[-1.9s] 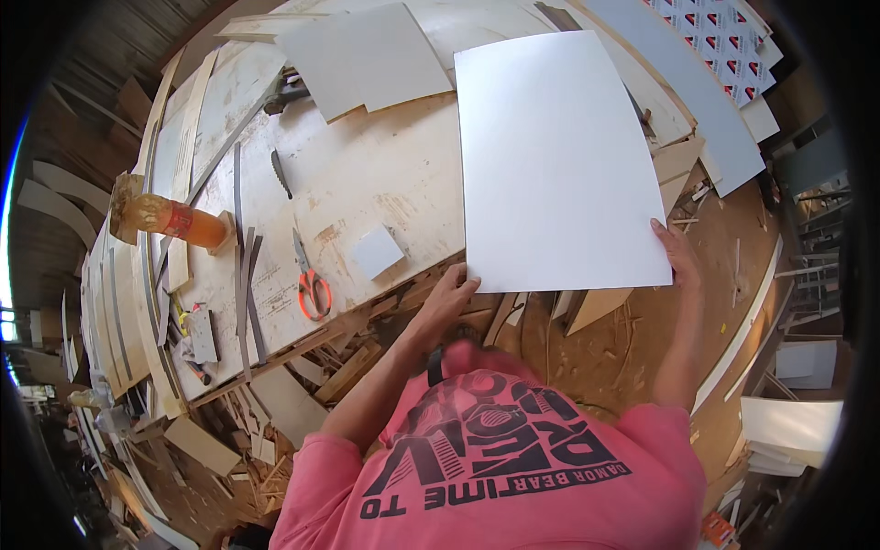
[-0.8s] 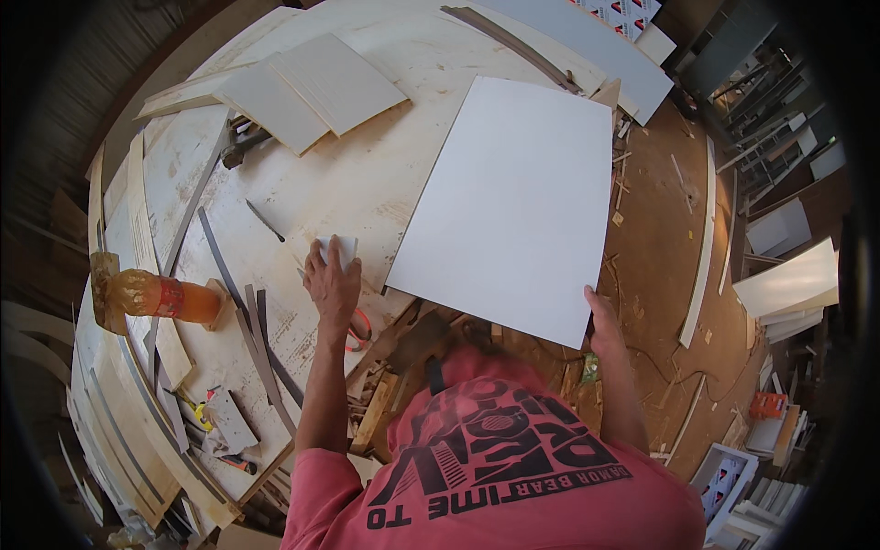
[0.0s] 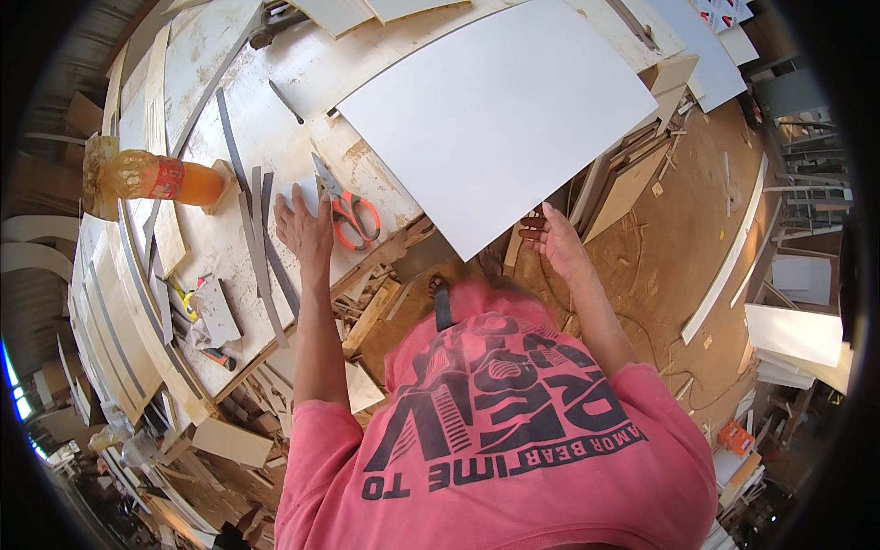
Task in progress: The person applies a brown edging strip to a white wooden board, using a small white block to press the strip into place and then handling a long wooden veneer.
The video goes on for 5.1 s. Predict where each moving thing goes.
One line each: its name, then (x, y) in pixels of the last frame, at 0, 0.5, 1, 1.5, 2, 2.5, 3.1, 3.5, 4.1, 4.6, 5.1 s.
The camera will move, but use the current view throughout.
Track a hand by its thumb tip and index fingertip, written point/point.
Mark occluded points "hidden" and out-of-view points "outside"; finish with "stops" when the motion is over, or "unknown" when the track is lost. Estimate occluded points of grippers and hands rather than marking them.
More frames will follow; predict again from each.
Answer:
large white board: (492, 121) (505, 108) stops
brown edging strip: (236, 165) (236, 165) (241, 186) (244, 180) (264, 153) (285, 171) (298, 166) (331, 76) (377, 212) (488, 203) (574, 229)
bunch of short brown edging strips: (263, 247) (263, 247) (264, 245) (278, 229) (290, 205) (292, 194) (281, 183) (266, 199) (269, 236) stops
left hand: (327, 198)/(293, 186) (279, 277)/(258, 271) (304, 290)/(282, 273) (297, 267)/(287, 253) (337, 246)/(317, 228) (314, 209)/(278, 196) (303, 207)/(287, 193) (281, 221)/(264, 200) (297, 178)/(319, 142) (409, 198)/(402, 180) (479, 263)/(485, 248)
right hand: (547, 205)/(531, 210) (551, 228)/(547, 228) (559, 262)/(556, 260) (530, 290)/(533, 289) (314, 216)/(314, 216) (318, 209)/(314, 215) (329, 198)/(318, 197) (358, 144)/(349, 122) (493, 279)/(482, 235) (621, 219)/(618, 204) (677, 185)/(681, 172)

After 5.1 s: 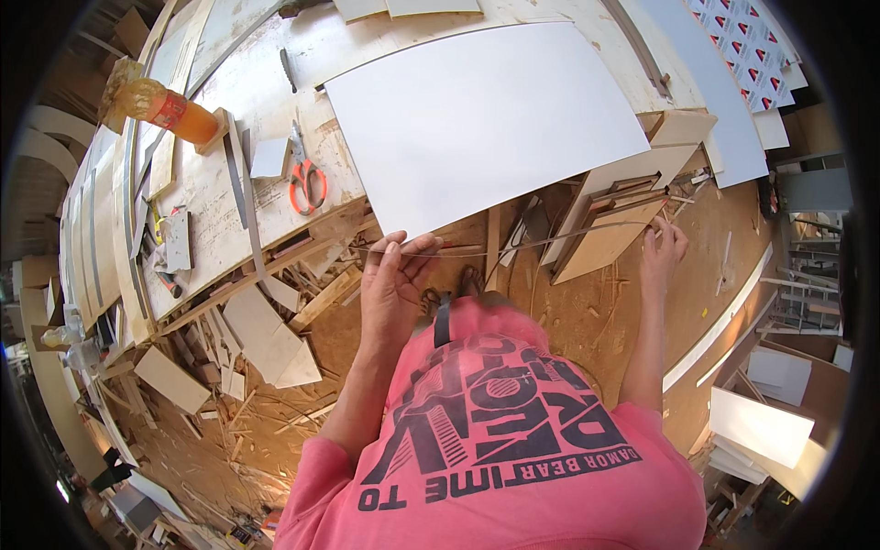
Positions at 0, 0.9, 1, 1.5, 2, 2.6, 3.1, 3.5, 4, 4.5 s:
brown edging strip: (516, 246) (545, 239) (546, 229) (537, 217) (530, 208) (521, 200) (519, 196) stops
left hand: (389, 245)/(402, 235) (378, 275)/(391, 262) (384, 271)/(399, 260) (420, 251)/(414, 251) (436, 235)/(409, 242) (435, 226)/(418, 233) (410, 232)/(410, 232) (403, 235)/(406, 232) (401, 236)/(405, 232) (389, 248)/(381, 243)
right hand: (651, 232)/(658, 220) (653, 199)/(651, 195) (646, 191)/(644, 187) (644, 178)/(643, 176) (648, 164)/(645, 162) stops

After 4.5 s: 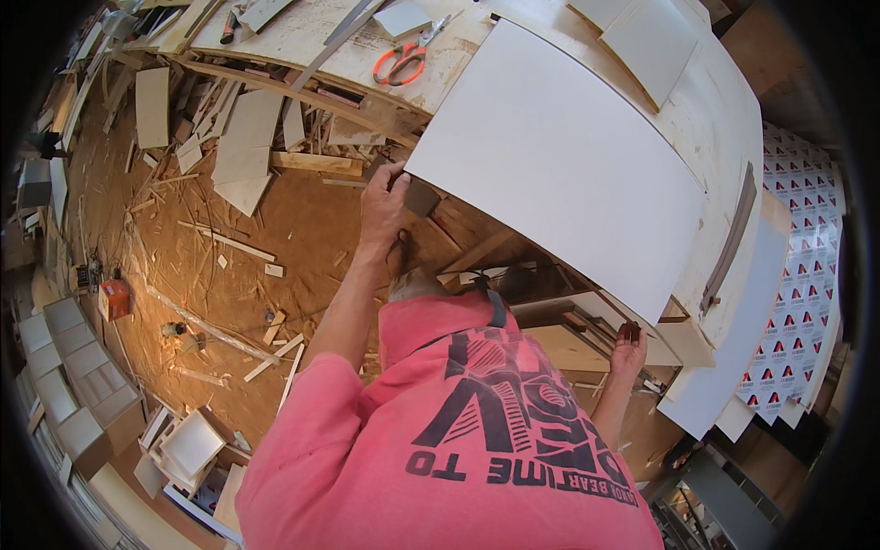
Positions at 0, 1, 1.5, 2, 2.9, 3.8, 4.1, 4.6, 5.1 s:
small white block: (401, 18) (401, 18) (401, 18) (401, 18) (405, 21) (622, 337) (641, 336) (575, 304) (642, 337)
left hand: (402, 174)/(401, 164) (468, 206)/(467, 208) (461, 202)/(461, 203) (492, 241)/(488, 239) (403, 39)/(396, 17) (619, 233)/(639, 213) (610, 195)/(628, 174) stops
right hand: (643, 329)/(638, 327) (638, 318)/(637, 315) (636, 314)/(636, 313) (641, 309)/(633, 297) (561, 337)/(563, 336) (617, 334)/(622, 333) (632, 329)/(643, 334) (558, 296)/(577, 294) (634, 330)/(641, 337)

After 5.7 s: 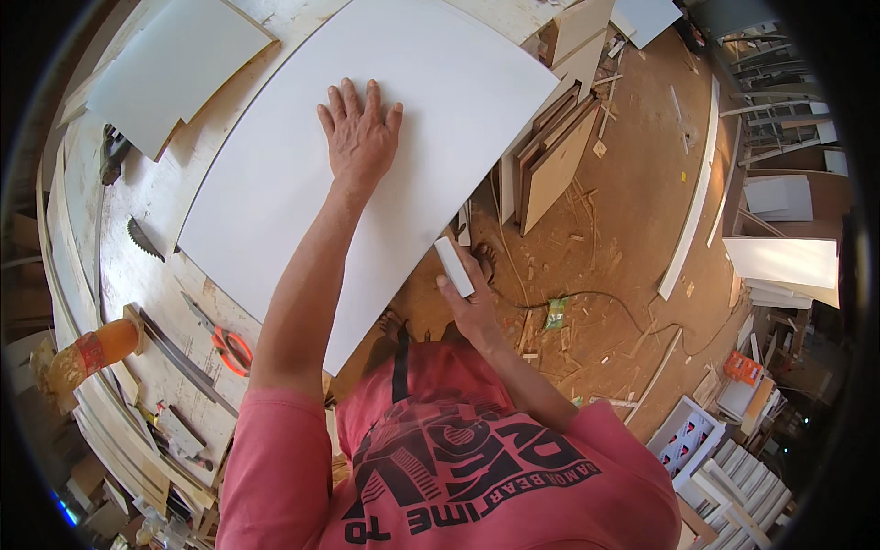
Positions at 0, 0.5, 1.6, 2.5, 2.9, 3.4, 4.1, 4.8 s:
small white block: (455, 267) (443, 272) (419, 305) (491, 218) (362, 386) (553, 157) (526, 169) (377, 386)
left hand: (398, 107)/(372, 80) (332, 215)/(318, 175) (327, 211)/(312, 172) (325, 215)/(312, 174) (326, 213)/(313, 173) (323, 219)/(308, 179) (324, 224)/(308, 184) (361, 354)/(359, 311)
right hand: (442, 279)/(453, 244) (440, 267)/(461, 236) (420, 303)/(436, 269) (468, 233)/(483, 209) (359, 390)/(359, 360) (534, 163)/(547, 146) (508, 179)/(522, 153) (404, 351)/(410, 319)

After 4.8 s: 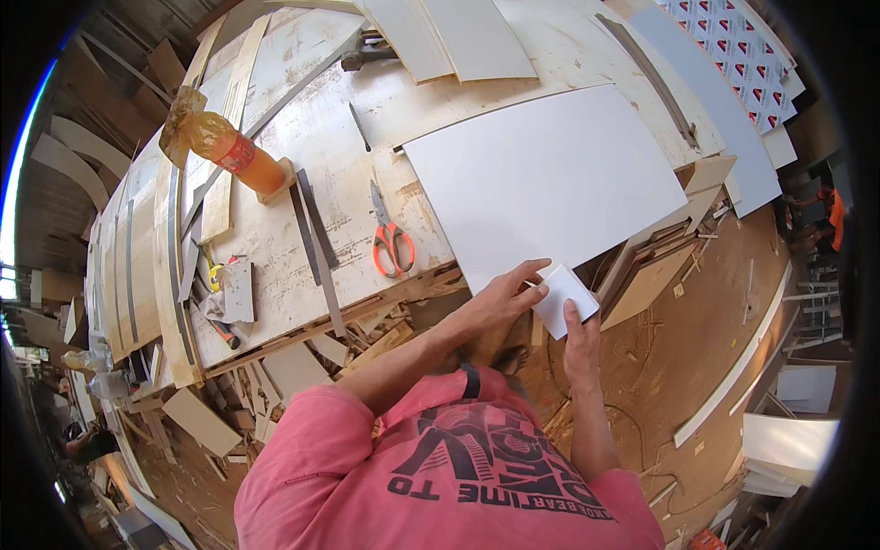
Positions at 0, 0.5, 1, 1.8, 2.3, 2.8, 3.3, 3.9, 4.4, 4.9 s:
large white board: (547, 181) (547, 181) (555, 179) (650, 224) (691, 233) (660, 178) (643, 174) (637, 182) (618, 155) (618, 155)
small white block: (565, 301) (354, 217) stops
brown edging strip: (594, 258) (594, 258) (594, 258) (657, 307) (644, 265) (612, 196) (586, 168) (573, 168) (564, 149) (564, 149)
left hand: (543, 288)/(545, 265) (334, 218)/(333, 209) (438, 248)/(423, 229) (499, 225)/(490, 217) (600, 136)/(594, 126) (604, 211)/(594, 207) (585, 175)/(579, 180) (580, 159)/(563, 149) (351, 269)/(351, 264) (201, 364)/(199, 367)
right hand: (569, 303)/(571, 292) (613, 284)/(609, 277) (641, 227)/(637, 227) (720, 292)/(706, 278) (705, 320)/(699, 309) (656, 255)/(639, 246) (600, 240)/(581, 238) (680, 280)/(665, 279) (673, 272)/(654, 273) (535, 339)/(537, 334)

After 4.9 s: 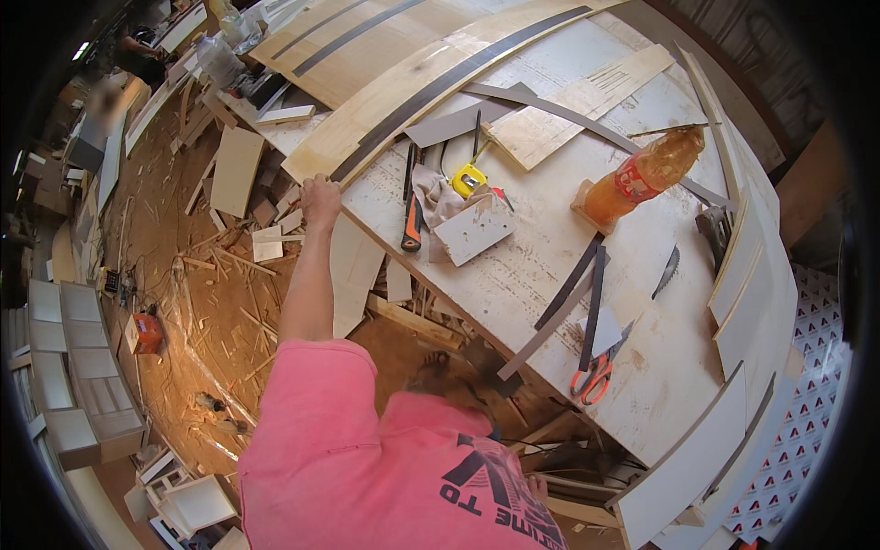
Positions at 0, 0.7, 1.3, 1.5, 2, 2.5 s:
long dark veneer strip: (447, 80) (440, 80) (441, 84) (438, 76) outside outside
left hand: (333, 184)/(324, 180) (340, 180)/(334, 172) (345, 177)/(340, 173) (339, 164)/(336, 159) outside outside
right hand: (533, 478)/(533, 474) (536, 465)/(537, 461) (532, 465)/(535, 460) (536, 460)/(538, 455) (531, 459)/(534, 454) (494, 477)/(498, 473)

